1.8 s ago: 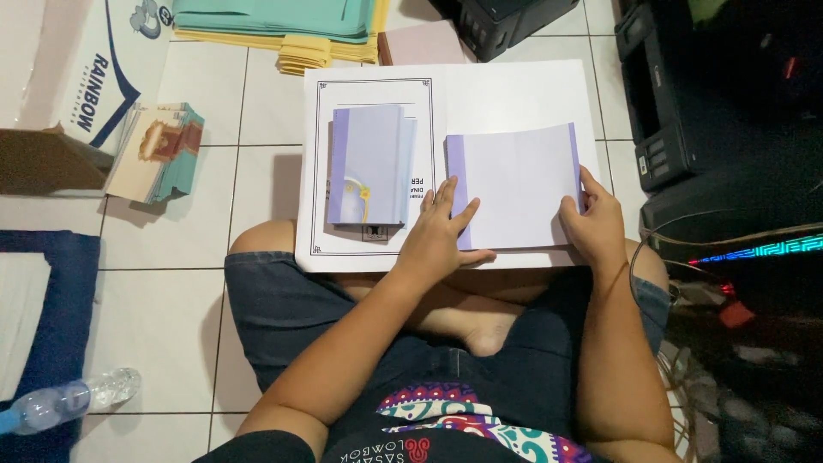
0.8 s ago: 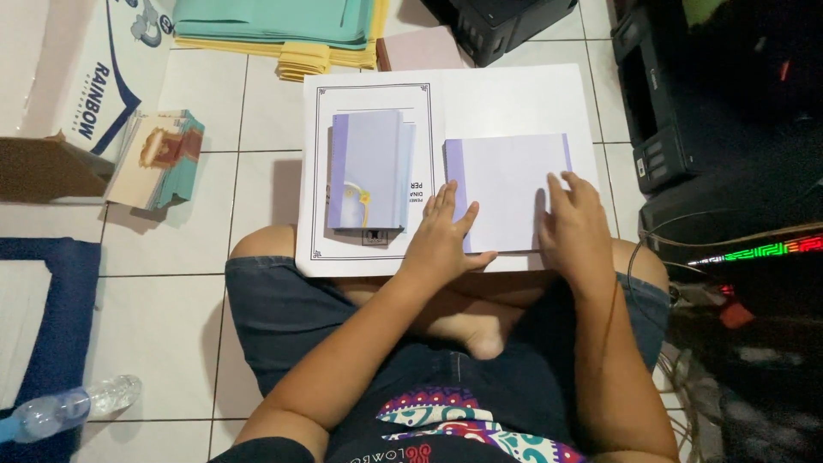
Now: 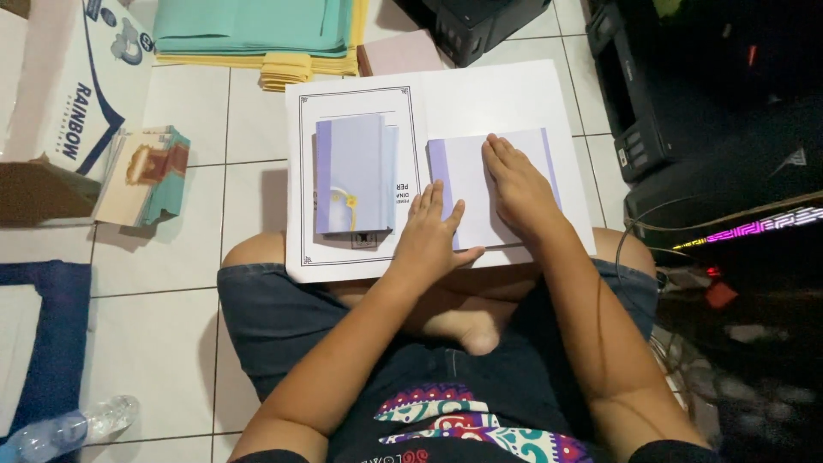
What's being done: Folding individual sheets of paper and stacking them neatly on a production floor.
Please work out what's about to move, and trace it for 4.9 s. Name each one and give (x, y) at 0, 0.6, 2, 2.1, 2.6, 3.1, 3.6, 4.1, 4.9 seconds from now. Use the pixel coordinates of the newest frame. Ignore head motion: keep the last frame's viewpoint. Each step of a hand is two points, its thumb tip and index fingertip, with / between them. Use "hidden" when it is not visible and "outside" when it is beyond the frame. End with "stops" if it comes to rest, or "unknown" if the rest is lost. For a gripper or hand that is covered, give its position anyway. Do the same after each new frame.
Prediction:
left hand: (483, 248)/(463, 203) (498, 173)/(502, 146) (476, 166)/(476, 130) (482, 163)/(483, 126) (510, 201)/(504, 162) (494, 201)/(488, 164) (381, 190)/(350, 178) (373, 211)/(333, 200) (351, 193)/(343, 191)
right hand: (503, 177)/(484, 143) (510, 188)/(515, 156) (504, 186)/(510, 155) (507, 193)/(516, 160) (521, 206)/(523, 156) (504, 200)/(523, 165) (513, 195)/(531, 167) (388, 260)/(387, 207) (381, 266)/(384, 214)

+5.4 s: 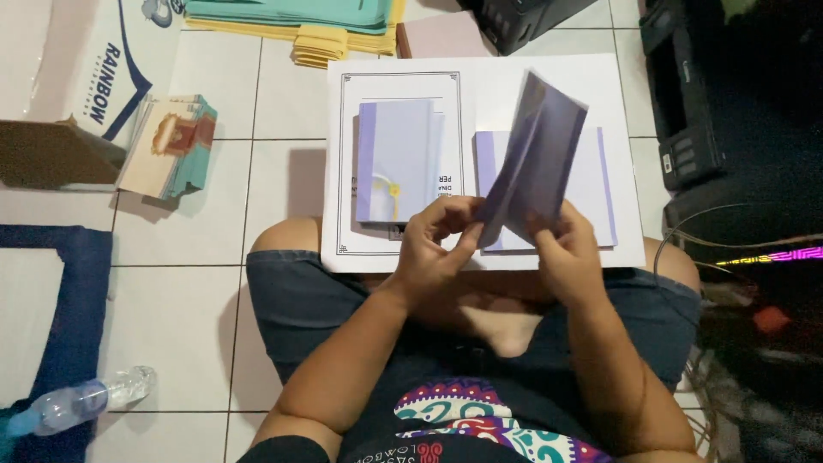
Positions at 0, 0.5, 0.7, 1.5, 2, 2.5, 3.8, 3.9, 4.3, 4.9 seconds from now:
lavender paper sheet with purple edges: (534, 161) (560, 176) (556, 183) (548, 187) (546, 187) (543, 188) (537, 189) stops
left hand: (485, 225)/(474, 225) (505, 224)/(503, 191) (510, 252)/(500, 198) (505, 251)/(496, 199) (508, 252)/(496, 201) (506, 251)/(494, 202) (515, 192)/(515, 158) (514, 192)/(515, 159) (529, 171)/(534, 143) (523, 162)/(523, 129)
right hand: (521, 223)/(512, 205) (599, 203)/(617, 176) (595, 206)/(615, 178) (587, 210)/(610, 178) (586, 212)/(611, 178) (543, 209)/(537, 170) (520, 174)/(528, 140) (523, 176)/(528, 144) (542, 176)/(557, 146) (532, 188)/(530, 150)

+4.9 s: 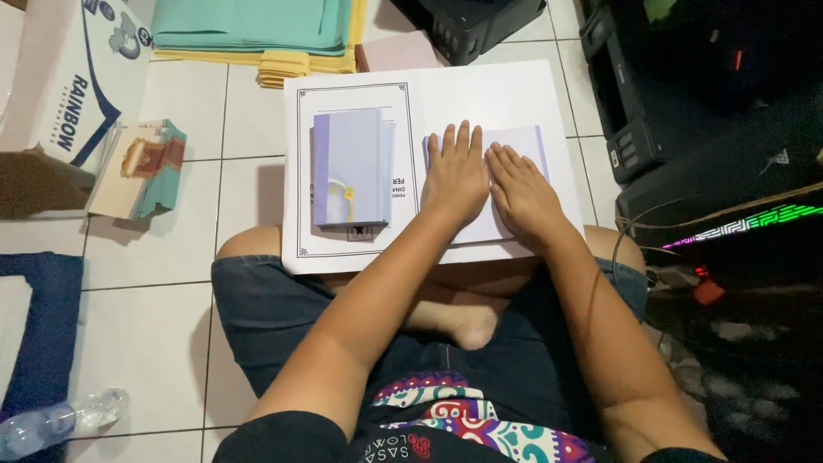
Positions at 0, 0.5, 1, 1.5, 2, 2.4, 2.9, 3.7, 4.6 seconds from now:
lavender paper sheet with purple edges: (347, 166) (347, 166) (347, 166) (347, 166) (347, 166) (347, 166) (347, 166) (352, 168) (486, 168)
left hand: (479, 163)/(478, 131) (492, 165)/(491, 136) (481, 160)/(478, 131) (498, 169)/(483, 132) (501, 195)/(497, 158) (503, 195)/(499, 158) (365, 177)/(342, 167) (340, 189)/(322, 186) (438, 210)/(431, 217)
right hand: (492, 187)/(488, 151) (510, 167)/(527, 138) (490, 191)/(487, 155) (513, 175)/(524, 146) (516, 177)/(526, 145) (519, 177)/(528, 146) (525, 175)/(530, 160) (385, 227)/(377, 200) (526, 198)/(525, 184)

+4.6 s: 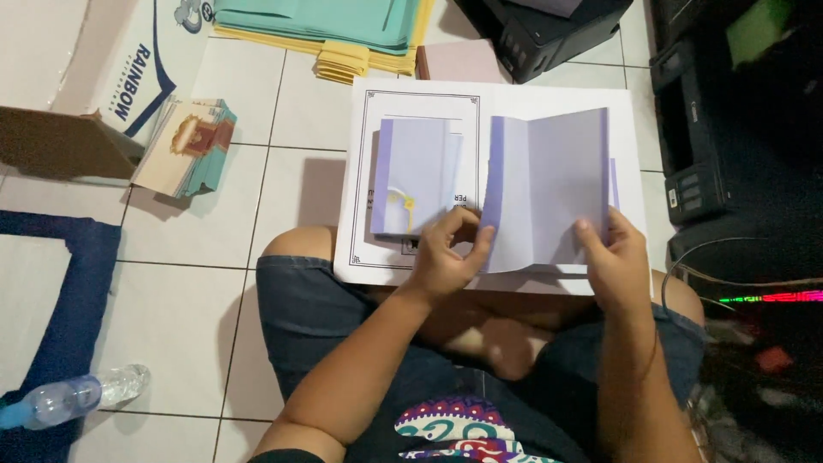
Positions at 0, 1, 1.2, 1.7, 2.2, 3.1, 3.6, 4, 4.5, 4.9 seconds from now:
lavender paper sheet with purple edges: (547, 190) (551, 204) (550, 205) (547, 206) (547, 205) (542, 213) stops
left hand: (492, 228)/(483, 234) (522, 267)/(509, 209) (522, 267)/(509, 210) (522, 267)/(508, 210) (521, 267)/(505, 211) (517, 240)/(501, 207) (516, 242)/(500, 208) (514, 243)/(498, 209) (535, 177)/(545, 152) (533, 171)/(535, 147)
right hand: (581, 224)/(580, 209) (590, 228)/(617, 197) (589, 228)/(616, 196) (588, 227)/(614, 197) (589, 228)/(614, 197) (529, 223)/(533, 191) (528, 205)/(534, 172) (538, 202)/(546, 171) (540, 204)/(544, 171) (540, 215)/(538, 180)

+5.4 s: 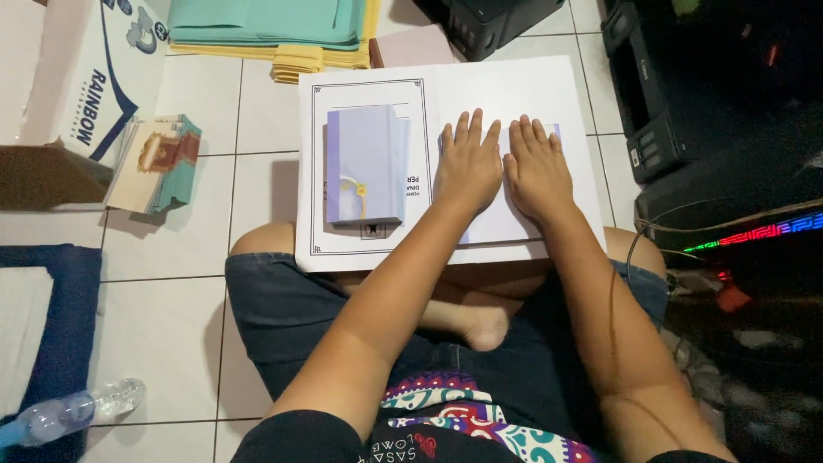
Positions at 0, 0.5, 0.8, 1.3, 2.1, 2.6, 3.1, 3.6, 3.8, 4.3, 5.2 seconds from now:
lavender paper sheet with purple edges: (360, 163) (360, 163) (360, 163) (360, 163) (360, 163) (366, 152) (451, 147) (546, 160) (540, 178) (520, 183) (505, 186)
left hand: (494, 146)/(496, 125) (518, 170)/(513, 135) (515, 219)/(515, 183) (511, 205)/(510, 166) (375, 191)/(330, 169) (354, 182)/(348, 185) (430, 218)/(429, 214) (466, 198)/(459, 183) (473, 212)/(470, 175) (479, 208)/(463, 181) (482, 213)/(463, 180)
right hand: (508, 155)/(517, 126) (523, 199)/(528, 166) (524, 200)/(527, 164) (522, 198)/(527, 163) (419, 215)/(436, 174) (377, 231)/(387, 189) (427, 230)/(442, 172) (576, 194)/(588, 168) (575, 199)/(595, 170) (555, 195)/(584, 158) (542, 193)/(572, 158)

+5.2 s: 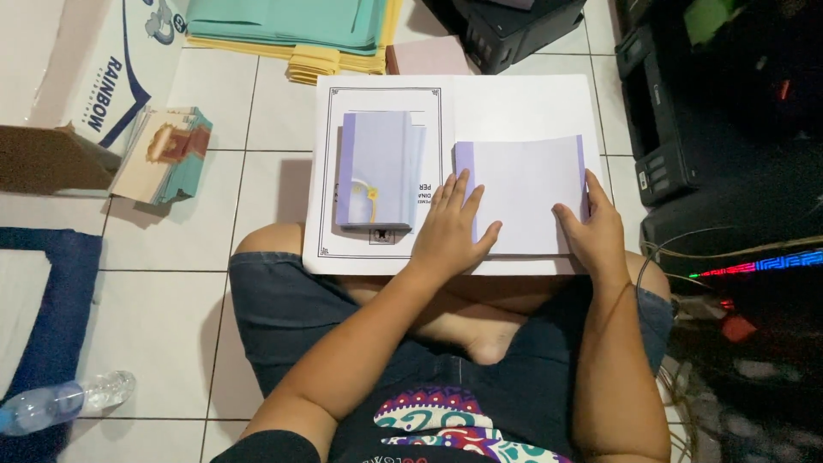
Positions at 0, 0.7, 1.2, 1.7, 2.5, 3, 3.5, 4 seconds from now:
left hand: (499, 223)/(480, 188) (499, 228)/(482, 190) (496, 230)/(483, 190) (497, 233)/(482, 191) (503, 221)/(498, 179) (500, 218)/(496, 178) (501, 225)/(496, 186) (523, 193)/(517, 155)
right hand: (557, 206)/(589, 173) (555, 208)/(586, 175) (557, 209)/(588, 175) (551, 212)/(570, 170) (509, 217)/(517, 181) (507, 195)/(514, 163) (526, 203)/(540, 174) (539, 211)/(564, 182)

